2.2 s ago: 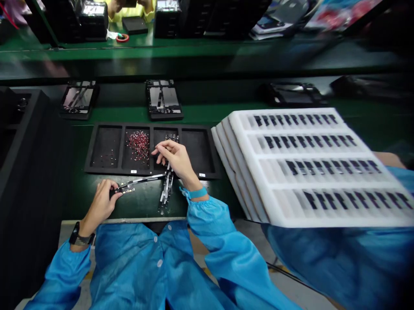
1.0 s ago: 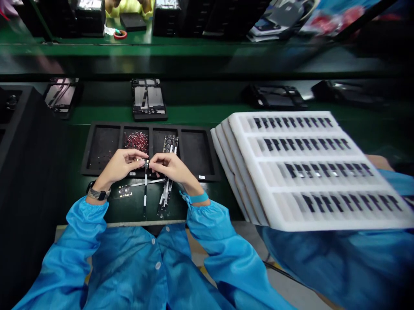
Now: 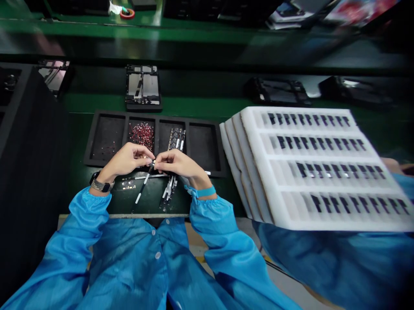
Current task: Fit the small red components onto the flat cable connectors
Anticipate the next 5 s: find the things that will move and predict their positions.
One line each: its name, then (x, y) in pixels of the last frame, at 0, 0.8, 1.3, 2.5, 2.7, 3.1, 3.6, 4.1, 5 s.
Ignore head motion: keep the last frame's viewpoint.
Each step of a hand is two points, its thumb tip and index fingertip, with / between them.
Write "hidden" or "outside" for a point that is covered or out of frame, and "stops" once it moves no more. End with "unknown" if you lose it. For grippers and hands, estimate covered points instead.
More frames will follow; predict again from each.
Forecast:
flat cable with connector board: (146, 179) (144, 180) (99, 120) (128, 126) (129, 128) (131, 129) (134, 129) (134, 130) (138, 134)
left hand: (154, 163)/(154, 161) (152, 163)/(150, 161) (90, 123)/(87, 115) (127, 137)/(120, 134) (131, 138)/(124, 136) (133, 138)/(126, 137) (138, 139)/(129, 139) (139, 141)/(130, 140) (142, 145)/(131, 143)
right hand: (152, 168)/(156, 171) (151, 166)/(150, 164) (146, 150)/(145, 147) (138, 144)/(141, 145) (137, 146)/(139, 145) (136, 147)/(140, 148) (139, 146)/(140, 148) (140, 147)/(141, 150) (138, 151)/(140, 151)

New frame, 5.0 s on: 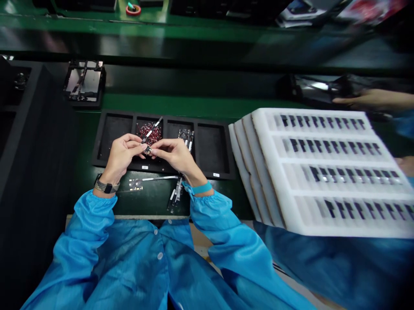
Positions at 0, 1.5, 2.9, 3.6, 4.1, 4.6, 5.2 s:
flat cable with connector board: (149, 135) (99, 126) stops
flat cable with connector board: (147, 179) (147, 179) (150, 181) (140, 170) (143, 181) (147, 180) (136, 191)
small black strip: hidden hidden (316, 132) outside (202, 154) (176, 144) hidden
left hand: (151, 146)/(140, 143) (108, 137)/(102, 135) (132, 185)/(128, 183) (132, 184)/(126, 179) (127, 187)/(130, 182) (127, 188)/(128, 190) (116, 193)/(113, 186)
right hand: (148, 152)/(149, 152) (158, 138)/(157, 142) (304, 145)/(294, 131) outside (213, 128)/(192, 149) (171, 145)/(168, 141) (168, 147)/(169, 147)

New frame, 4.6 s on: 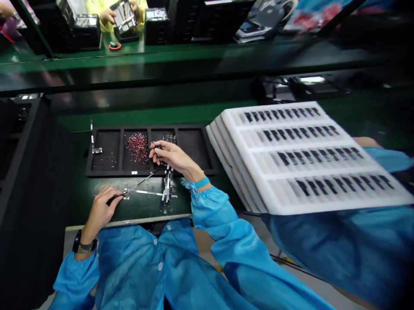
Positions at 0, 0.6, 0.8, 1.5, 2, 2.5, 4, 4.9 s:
flat cable with connector board: (138, 184) (123, 190) (124, 186) (145, 174) (142, 176) (142, 179) (100, 136) (124, 144)
left hand: (121, 194)/(123, 196) (107, 196)/(104, 190) (111, 183)/(111, 173) (144, 163)/(142, 159) (142, 165)/(142, 162) (144, 167)/(143, 165) (99, 144)/(95, 140) (131, 154)/(125, 152)
right hand: (153, 150)/(153, 148) (152, 152)/(154, 152) (151, 153)/(153, 155) (142, 161)/(145, 163) (140, 162)/(144, 166) (140, 165)/(144, 168) (135, 157)/(134, 158) (134, 156)/(137, 159)

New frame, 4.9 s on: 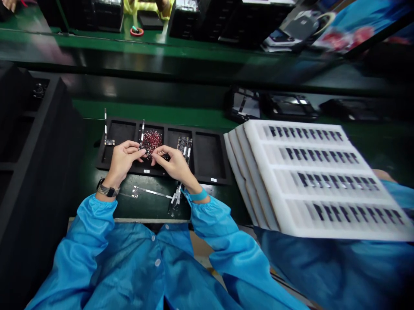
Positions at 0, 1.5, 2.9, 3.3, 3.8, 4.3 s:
flat cable with connector board: (142, 139) (151, 143) (220, 94) hidden hidden hidden
left hand: (149, 151)/(140, 148) (154, 156)/(144, 152) (220, 106)/(219, 110) (191, 108)/(192, 104) (130, 193)/(133, 183) (137, 192)/(137, 185)
right hand: (150, 154)/(152, 157) (153, 155)/(154, 159) (217, 131)/(220, 130) (212, 126)/(212, 128) (187, 134)/(185, 135) (185, 134)/(182, 136)

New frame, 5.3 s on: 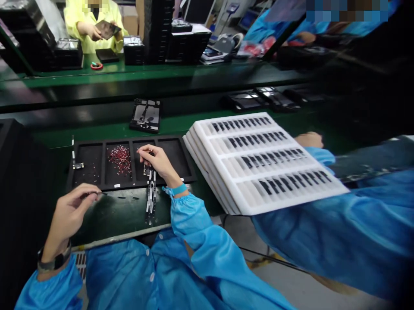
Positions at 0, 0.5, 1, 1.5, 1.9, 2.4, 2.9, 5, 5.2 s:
flat cable with connector board: (109, 195) (123, 180) (124, 182) (120, 190) (119, 191) (120, 190) (105, 171) hidden (90, 145)
left hand: (97, 193)/(99, 195) (120, 167)/(122, 164) (123, 168)/(124, 165) (126, 173)/(125, 171) (127, 175)/(126, 173) (127, 174)/(124, 172) (96, 162)/(95, 160) unknown
right hand: (138, 151)/(138, 153) (130, 160)/(132, 162) (124, 170)/(128, 172) (124, 176)/(129, 180) (125, 178)/(128, 181) (124, 176)/(127, 178) (130, 161)/(130, 163) (114, 163)/(114, 163) (115, 165)/(114, 165)

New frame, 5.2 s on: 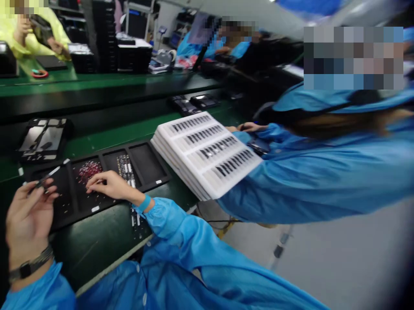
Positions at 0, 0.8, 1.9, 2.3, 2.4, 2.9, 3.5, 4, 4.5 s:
flat cable with connector board: (50, 174) (78, 184) (81, 183) (83, 184) (82, 184) (67, 178) (87, 116) hidden hidden
left hand: (50, 189)/(38, 184) (84, 188)/(77, 185) (89, 190)/(82, 186) (91, 190)/(82, 188) (90, 190)/(82, 188) (68, 186)/(62, 182) (94, 116)/(98, 106) (178, 107)/(178, 109) (163, 109)/(160, 108)
right hand: (88, 187)/(88, 189) (88, 191)/(91, 194) (90, 192)/(93, 193) (88, 193)/(94, 192) (88, 193)/(94, 192) (99, 180)/(95, 176) (133, 152)/(133, 150) unknown

